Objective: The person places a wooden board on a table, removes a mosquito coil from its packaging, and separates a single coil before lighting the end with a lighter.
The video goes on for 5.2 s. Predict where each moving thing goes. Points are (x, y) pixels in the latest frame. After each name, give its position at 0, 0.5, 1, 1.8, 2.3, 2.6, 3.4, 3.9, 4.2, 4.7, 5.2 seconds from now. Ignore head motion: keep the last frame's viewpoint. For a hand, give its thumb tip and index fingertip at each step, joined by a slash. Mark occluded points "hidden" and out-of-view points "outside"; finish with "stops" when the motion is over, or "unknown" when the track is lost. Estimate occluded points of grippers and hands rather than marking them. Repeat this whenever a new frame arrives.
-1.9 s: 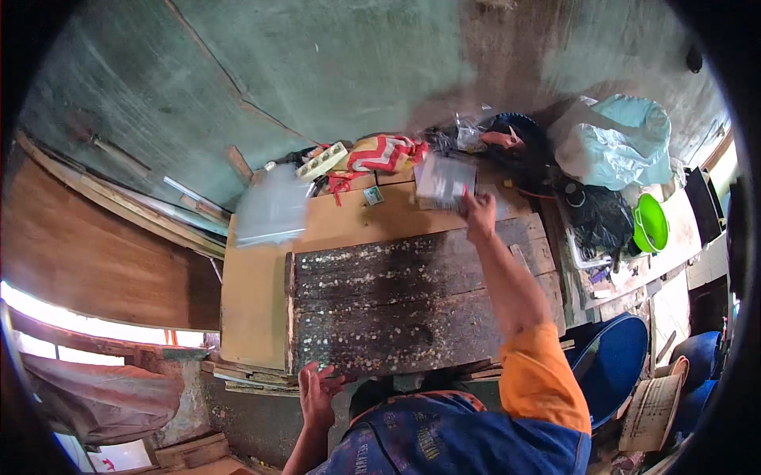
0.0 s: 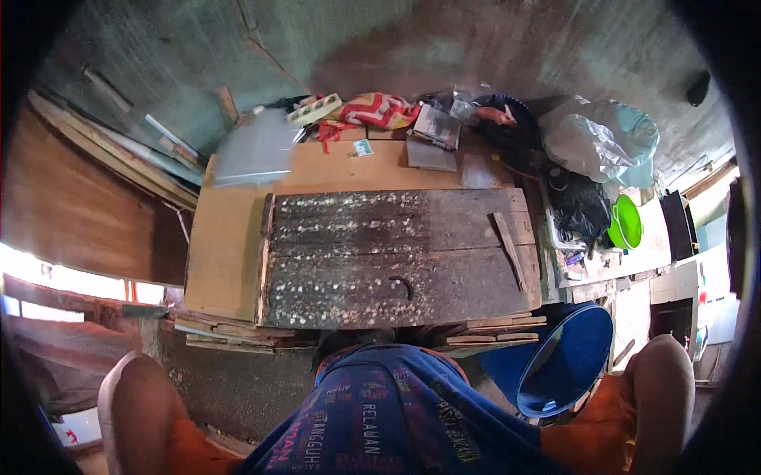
curved black mosquito coil piece: (407, 284) (407, 284) (407, 284) (412, 273) (310, 273) (255, 272) (258, 259) (381, 313) (388, 318) (395, 314) (396, 330)
blue lighter: hidden hidden hidden hidden (545, 281) (543, 290) (526, 291) (417, 315) (428, 321) (429, 320) (432, 332)

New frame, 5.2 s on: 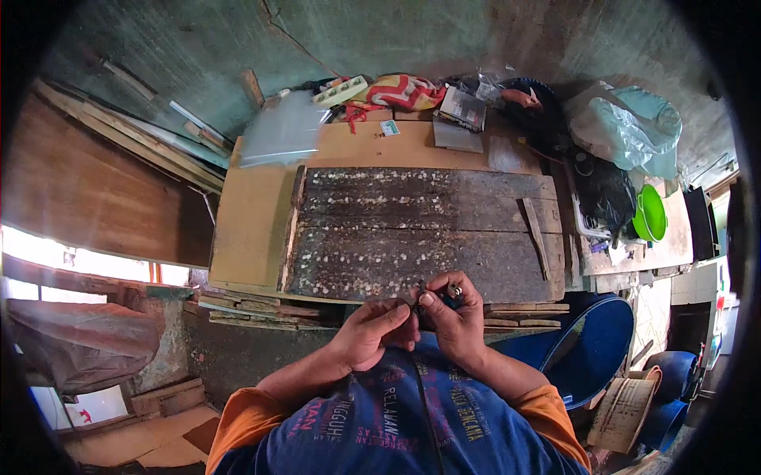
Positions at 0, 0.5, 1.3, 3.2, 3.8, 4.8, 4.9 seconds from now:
curved black mosquito coil piece: (417, 302) (408, 290) (399, 299) (395, 258) (397, 264) (398, 271) (399, 271)
blue lighter: (452, 297) (451, 293) (427, 299) (429, 292) (433, 290) (436, 297) (436, 299)
left hand: (398, 297)/(412, 313) (383, 292)/(385, 308) (393, 299)/(406, 284) (370, 264)/(363, 267) (377, 270)/(369, 274) (378, 279)/(370, 282) (378, 279)/(370, 282)
right hand: (425, 292)/(430, 284) (432, 287)/(428, 295) (413, 291)/(406, 305) (429, 261)/(421, 280) (434, 259)/(422, 272) (436, 267)/(426, 278) (437, 268)/(426, 279)

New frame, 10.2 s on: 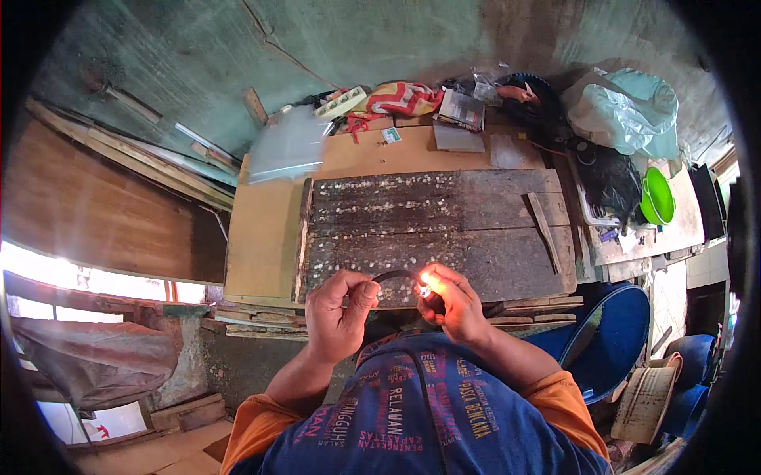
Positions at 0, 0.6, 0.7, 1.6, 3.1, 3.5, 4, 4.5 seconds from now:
curved black mosquito coil piece: (395, 273) (394, 269) (395, 268) (395, 265) (386, 274) (383, 278) (381, 282) (379, 282)
left hand: (372, 281)/(370, 282) (373, 275)/(371, 278) (374, 274)/(371, 277) (373, 273)/(371, 273) (362, 282)/(362, 280) (359, 286)/(358, 286) (356, 289)/(357, 288) (354, 290)/(355, 290)

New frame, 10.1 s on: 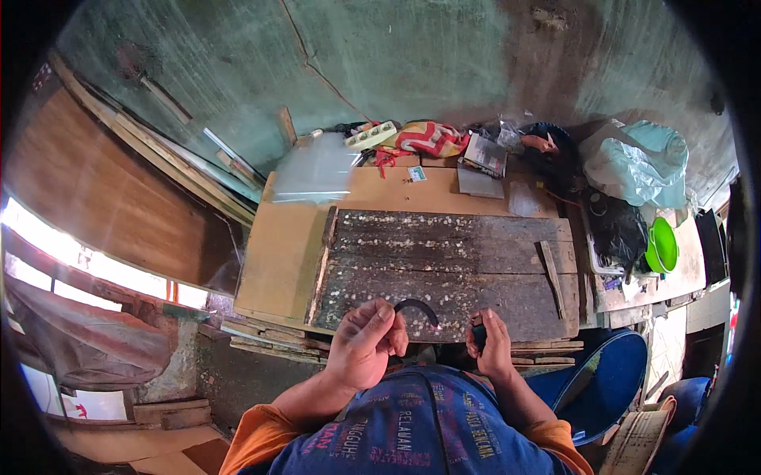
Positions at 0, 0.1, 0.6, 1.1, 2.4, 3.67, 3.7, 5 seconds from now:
curved black mosquito coil piece: (416, 303) (419, 302) (431, 306) (430, 308) (428, 314) (416, 274) (417, 276) (521, 232)
blue lighter: (479, 334) (478, 337) (466, 334) (464, 337) (462, 342) (535, 306) (536, 304) (531, 301)
left hand: (384, 305)/(392, 316) (387, 307)/(394, 316) (406, 310)/(412, 319) (404, 313)/(410, 321) (401, 318)/(407, 327) (390, 279)/(398, 293) (390, 281)/(399, 295) (357, 308)/(367, 309)
right hand: (489, 306)/(475, 316) (486, 309)/(473, 320) (467, 307)/(452, 318) (467, 309)/(452, 318) (466, 314)/(449, 325) (528, 298)/(538, 294) (529, 299)/(540, 295) (529, 246)/(527, 246)

